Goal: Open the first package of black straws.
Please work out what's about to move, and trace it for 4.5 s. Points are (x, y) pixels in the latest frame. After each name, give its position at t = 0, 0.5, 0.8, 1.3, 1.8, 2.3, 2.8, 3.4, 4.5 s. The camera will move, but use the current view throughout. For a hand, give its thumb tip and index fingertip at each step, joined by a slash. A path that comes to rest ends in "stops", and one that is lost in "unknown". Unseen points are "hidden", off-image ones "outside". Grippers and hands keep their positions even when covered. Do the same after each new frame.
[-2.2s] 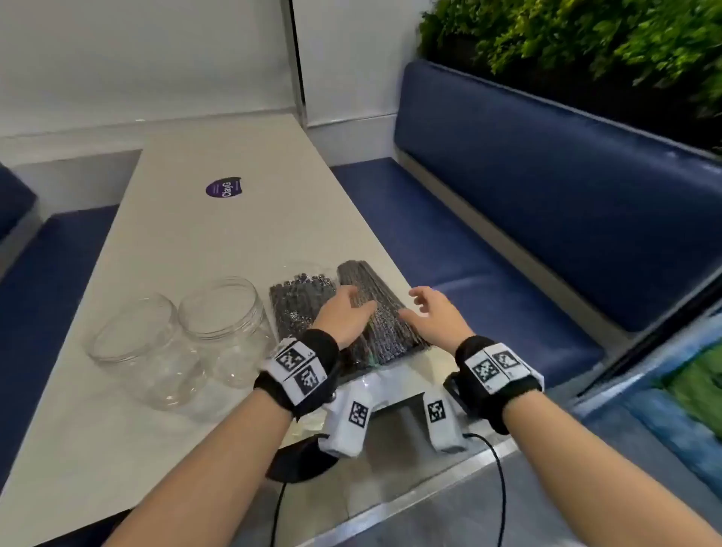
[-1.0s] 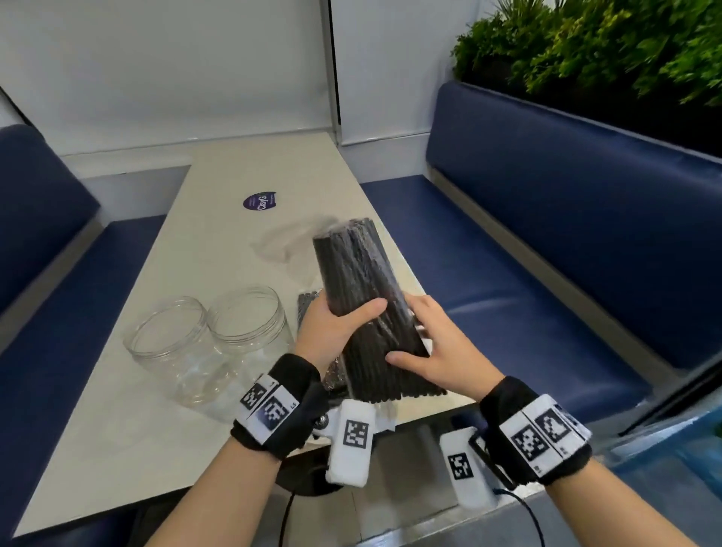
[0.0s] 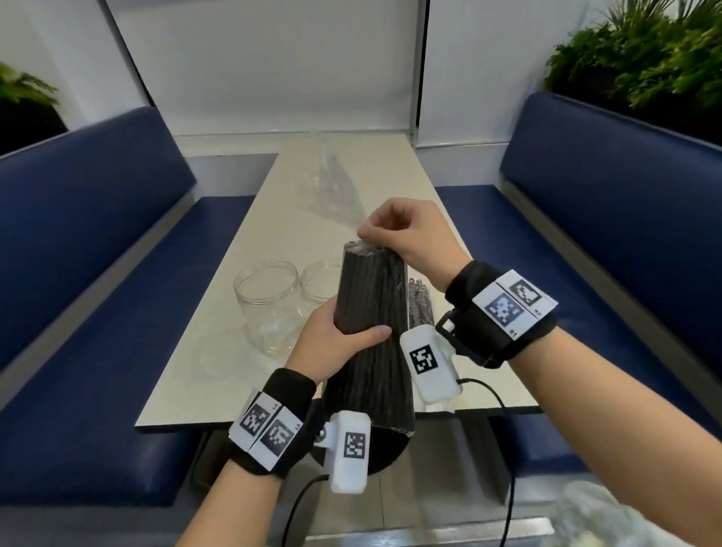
bundle of thin black straws: (373, 338) (373, 341) (370, 344) (361, 354) (363, 362) (345, 345) (323, 336) (296, 336) (294, 328)
plain clear plastic bag: (371, 305) (375, 296) (370, 302) (360, 302) (369, 310) (347, 304) (327, 279) (306, 286) (300, 303)
left hand: (389, 325)/(372, 300) (389, 330)/(371, 306) (384, 336)/(368, 313) (379, 344)/(360, 320) (381, 355)/(362, 331) (363, 339)/(343, 313) (340, 334)/(321, 305) (320, 350)/(300, 330) (325, 364)/(305, 340)
right hand: (357, 229)/(365, 229) (375, 214)/(367, 227) (363, 226)/(366, 241) (353, 237)/(364, 255) (368, 238)/(359, 240) (358, 237)/(370, 219) (338, 197)/(317, 204) (252, 310)/(252, 284) (248, 315)/(252, 285)

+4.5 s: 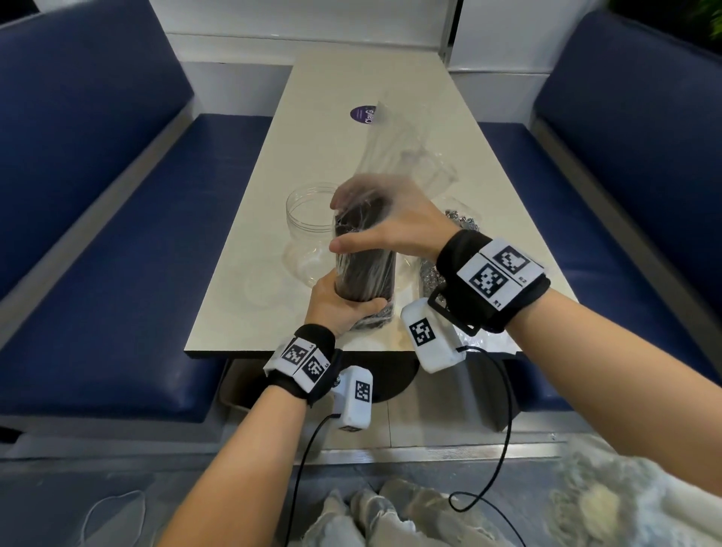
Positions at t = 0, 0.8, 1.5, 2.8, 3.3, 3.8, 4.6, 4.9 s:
plain clear plastic bag: (372, 231) (369, 245) (371, 256) (370, 280) (371, 285) (370, 285) (370, 294) (369, 293)
left hand: (385, 299)/(360, 273) (399, 280)/(364, 246) (401, 264)/(368, 238) (393, 291)/(373, 267) (408, 290)/(368, 263) (388, 290)/(364, 264) (389, 294)/(367, 266) (396, 295)/(376, 271)
right hand: (329, 240)/(332, 206) (334, 241)/(343, 223) (336, 243)/(340, 217) (346, 229)/(346, 225) (352, 216)/(350, 217) (358, 213)/(357, 214) (348, 218)/(350, 219) (345, 213)/(346, 218)

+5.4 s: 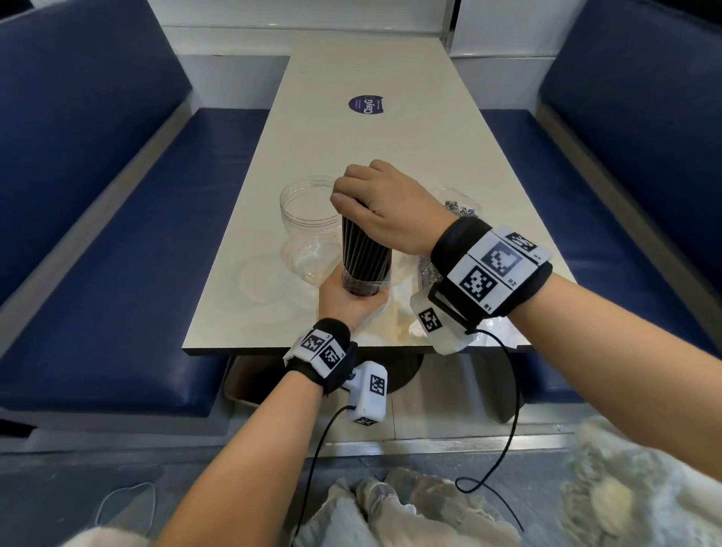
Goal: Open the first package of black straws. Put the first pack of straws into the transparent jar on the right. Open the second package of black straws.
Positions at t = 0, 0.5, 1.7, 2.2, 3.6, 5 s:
bundle of thin black straws: (365, 250) (360, 238) (314, 180) (349, 171) (386, 197) (386, 197)
plain clear plastic bag: (363, 289) (351, 292) (163, 170) (219, 69) (271, 16) (484, 213)
left hand: (394, 290)/(373, 267) (369, 292)/(355, 262) (288, 224)/(278, 195) (302, 175)/(304, 156) (329, 102)/(362, 76) (475, 247)/(499, 226)
right hand: (332, 191)/(338, 207) (341, 154)/(339, 179) (370, 233)/(398, 169) (373, 236)/(393, 185) (371, 225)/(395, 172) (480, 221)/(486, 181)

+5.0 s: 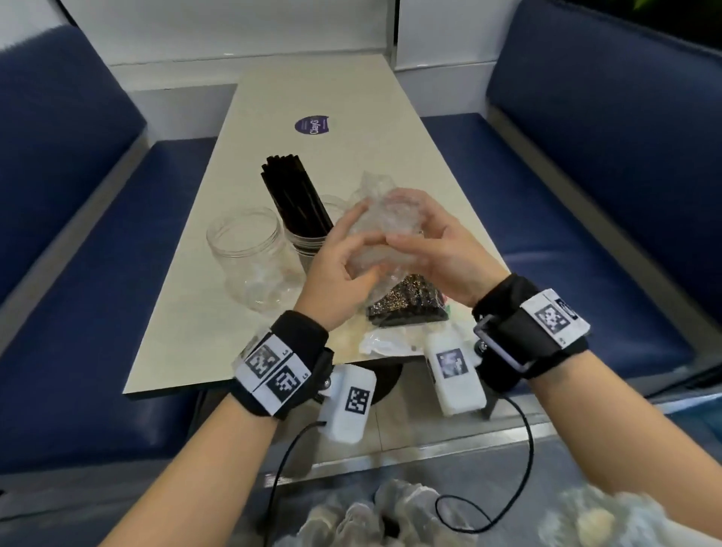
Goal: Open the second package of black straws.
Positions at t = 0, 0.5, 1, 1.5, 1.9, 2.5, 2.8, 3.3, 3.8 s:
plain clear plastic bag: (384, 231) (451, 260) (471, 269) (397, 289) (388, 294) (397, 270) (397, 258) (390, 264) (386, 261)
bundle of thick black straws: (406, 297) (402, 266) (416, 246) (291, 237) (288, 250) (297, 260) (297, 262) (292, 265) (295, 270)
clear plastic bag with blue print: (406, 297) (402, 266) (417, 246) (288, 221) (287, 237) (296, 249) (297, 251) (292, 253) (295, 258)
left hand: (388, 262)/(400, 242) (411, 265)/(369, 284) (422, 283)/(393, 255) (321, 292)/(272, 251) (315, 307)/(269, 263) (319, 310)/(275, 268) (314, 312)/(277, 271) (309, 315)/(273, 275) (312, 318)/(278, 276)
right hand: (383, 239)/(382, 201) (450, 260)/(445, 267) (472, 259)/(469, 232) (381, 273)/(372, 254) (372, 271)/(367, 253) (395, 239)/(390, 219) (385, 266)/(378, 248) (379, 272)/(376, 244) (374, 271)/(369, 252)

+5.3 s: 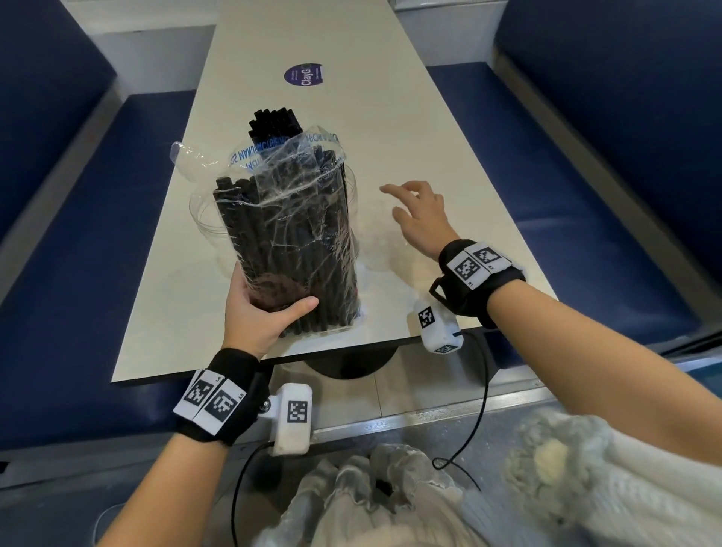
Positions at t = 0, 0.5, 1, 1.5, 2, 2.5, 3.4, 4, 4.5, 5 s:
bundle of thick black straws: (290, 246) (291, 248) (296, 257) (309, 253) (307, 255) (308, 255) (310, 262) (316, 258) (311, 254) (307, 251)
clear plastic bag with blue print: (289, 233) (289, 237) (301, 271) (314, 284) (316, 285) (317, 288) (319, 308) (335, 322) stops
left hand: (311, 300)/(269, 257) (315, 298)/(275, 257) (259, 254)/(221, 217) (273, 278)/(267, 285) (308, 264)/(236, 198) (311, 266)/(253, 179) (332, 280)/(275, 197) (345, 292)/(301, 244) (348, 304)/(299, 241) (342, 308)/(303, 243)
right hand: (399, 208)/(382, 188) (307, 224)/(303, 153) (334, 238)/(314, 238) (360, 245)/(336, 236) (336, 237)/(347, 173) (332, 255)/(325, 183) (313, 278)/(306, 204) (297, 288)/(308, 224) (292, 292)/(308, 218) (286, 292)/(305, 216)

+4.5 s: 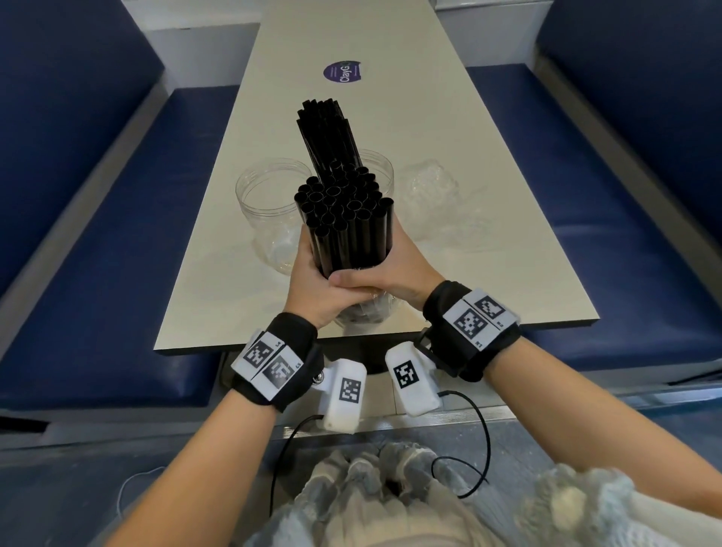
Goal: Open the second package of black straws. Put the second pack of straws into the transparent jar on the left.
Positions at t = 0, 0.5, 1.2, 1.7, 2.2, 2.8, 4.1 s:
bundle of thick black straws: (349, 239) (344, 237) (329, 245) (317, 243) (247, 223) (156, 239) (228, 177)
clear plastic bag with blue print: (365, 310) (364, 307) (357, 320) (341, 319) (288, 298) (217, 293) (81, 69)
transparent plastic jar: (274, 212) (274, 212) (274, 212) (274, 212) (277, 218) (280, 223) (309, 275)
left hand: (381, 289)/(335, 228) (375, 294)/(339, 230) (366, 305)/(332, 257) (355, 304)/(318, 252) (295, 283)/(265, 245) (221, 279)/(178, 255) (195, 197)/(239, 162)
right hand: (329, 274)/(349, 204) (323, 274)/(343, 203) (317, 294)/(340, 216) (300, 289)/(320, 225) (245, 247)/(272, 205) (270, 232)/(279, 214) (275, 282)/(316, 185)

